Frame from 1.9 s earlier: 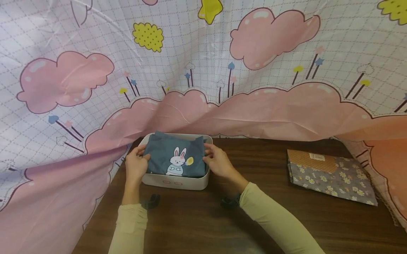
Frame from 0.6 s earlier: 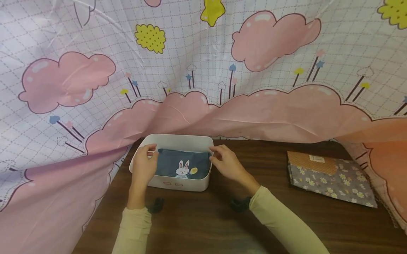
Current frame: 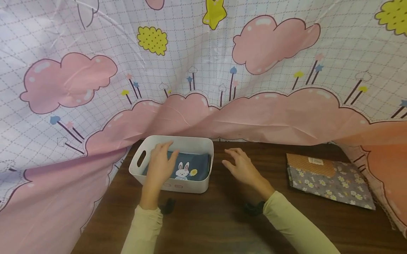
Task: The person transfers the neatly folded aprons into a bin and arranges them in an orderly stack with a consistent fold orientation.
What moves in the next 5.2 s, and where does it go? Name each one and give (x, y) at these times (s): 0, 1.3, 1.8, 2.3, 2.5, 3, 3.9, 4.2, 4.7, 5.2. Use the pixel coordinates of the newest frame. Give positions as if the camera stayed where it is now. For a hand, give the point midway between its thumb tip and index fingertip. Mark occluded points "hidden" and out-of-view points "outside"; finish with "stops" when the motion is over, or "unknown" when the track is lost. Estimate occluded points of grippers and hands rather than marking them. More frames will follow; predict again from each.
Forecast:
left hand: (179, 145) (223, 151) (241, 158) (252, 159) (256, 159) (264, 161) (280, 166) (281, 165) (288, 165) (292, 171)
right hand: (226, 155) (255, 154) (267, 156) (278, 157) (284, 157) (294, 161) (318, 170) (325, 171) (335, 174) (339, 178)

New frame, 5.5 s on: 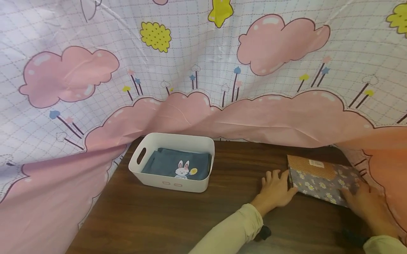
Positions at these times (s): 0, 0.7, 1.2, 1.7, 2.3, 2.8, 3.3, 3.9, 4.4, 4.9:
folded gray floral apron: (328, 181) (328, 181) (328, 181) (326, 182) (324, 182) (323, 183) (322, 184) (319, 184) (315, 183) (308, 182)
left hand: (294, 178) (295, 179) (296, 181) (296, 180) (295, 178) (293, 179) (290, 180) (287, 180) (283, 176) (276, 173)
right hand: (351, 182) (357, 188) (355, 187) (354, 187) (354, 186) (354, 184) (352, 184) (352, 182) (346, 179) (339, 177)

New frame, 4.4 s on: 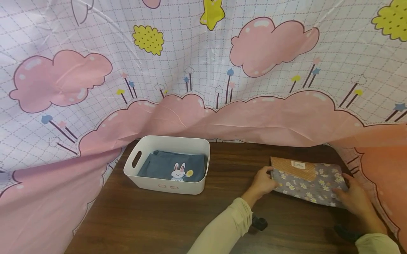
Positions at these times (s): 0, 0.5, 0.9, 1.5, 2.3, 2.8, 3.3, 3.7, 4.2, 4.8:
folded gray floral apron: (308, 182) (302, 181) (301, 181) (298, 178) (294, 173) (292, 169) (287, 166) (282, 162) (275, 157) (266, 155)
left hand: (278, 176) (271, 173) (271, 172) (268, 170) (265, 164) (262, 160) (257, 156) (252, 153) (245, 148) (236, 146)
right hand: (339, 177) (332, 175) (331, 175) (327, 173) (324, 168) (322, 166) (318, 164) (313, 160) (307, 155) (299, 151)

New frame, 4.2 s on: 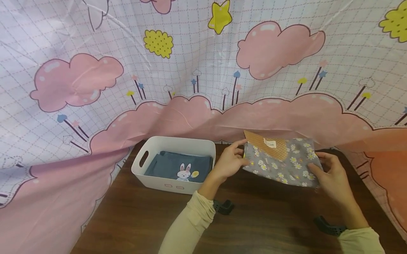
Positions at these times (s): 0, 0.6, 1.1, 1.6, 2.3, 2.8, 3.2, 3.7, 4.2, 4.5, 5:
folded gray floral apron: (281, 159) (272, 157) (263, 154) (255, 152) (239, 152) (228, 152) (219, 152) (207, 151) (198, 151) (193, 152) (185, 152)
left hand: (251, 149) (242, 147) (232, 145) (223, 144) (207, 144) (198, 146) (189, 146) (180, 145) (172, 145) (167, 144) (160, 145)
right hand: (313, 158) (306, 154) (295, 151) (286, 147) (269, 144) (258, 144) (249, 144) (238, 144) (229, 146) (223, 147) (214, 148)

